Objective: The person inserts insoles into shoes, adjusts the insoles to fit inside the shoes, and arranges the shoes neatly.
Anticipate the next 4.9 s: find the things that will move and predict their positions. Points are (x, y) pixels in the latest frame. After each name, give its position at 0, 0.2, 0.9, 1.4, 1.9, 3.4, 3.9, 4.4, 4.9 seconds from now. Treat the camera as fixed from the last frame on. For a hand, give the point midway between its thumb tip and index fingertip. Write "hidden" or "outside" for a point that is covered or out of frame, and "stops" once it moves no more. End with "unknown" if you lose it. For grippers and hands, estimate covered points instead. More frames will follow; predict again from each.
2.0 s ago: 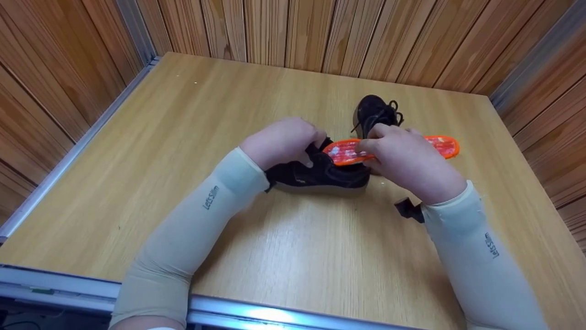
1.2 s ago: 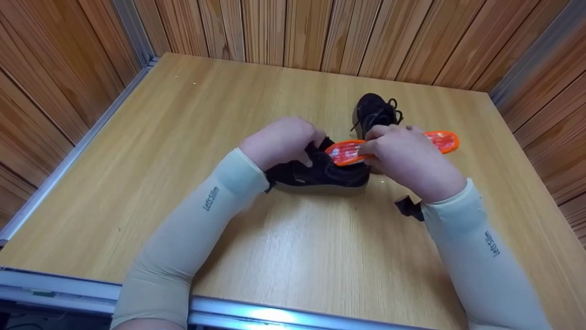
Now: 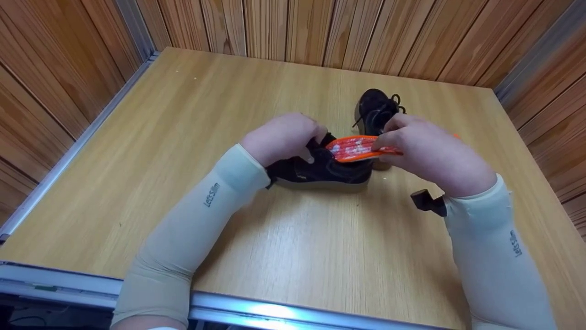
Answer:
orange patterned insole: (383, 147) (383, 146) (381, 147) (379, 147) (377, 147) (369, 149) stops

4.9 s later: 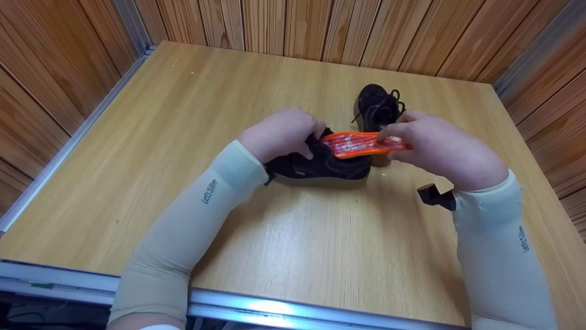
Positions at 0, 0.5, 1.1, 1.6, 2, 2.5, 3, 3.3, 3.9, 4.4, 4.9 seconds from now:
right hand: (389, 154) (384, 152) (374, 154) (381, 154) (386, 154) (382, 156) (376, 158) (374, 160) (374, 159) (388, 155) (386, 155)

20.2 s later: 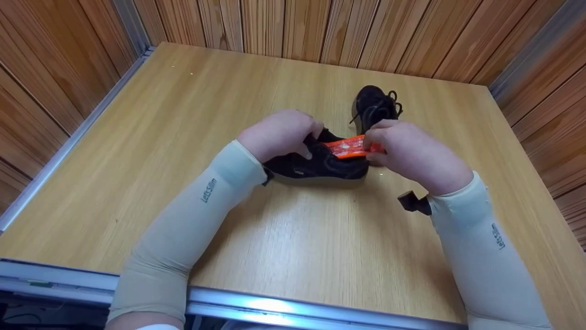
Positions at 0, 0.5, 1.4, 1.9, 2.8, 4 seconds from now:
orange patterned insole: (346, 147) (345, 146) (340, 148) (337, 149) (339, 154) (341, 158)
right hand: (371, 158) (371, 155) (355, 155) (347, 155) (348, 161) (353, 172)

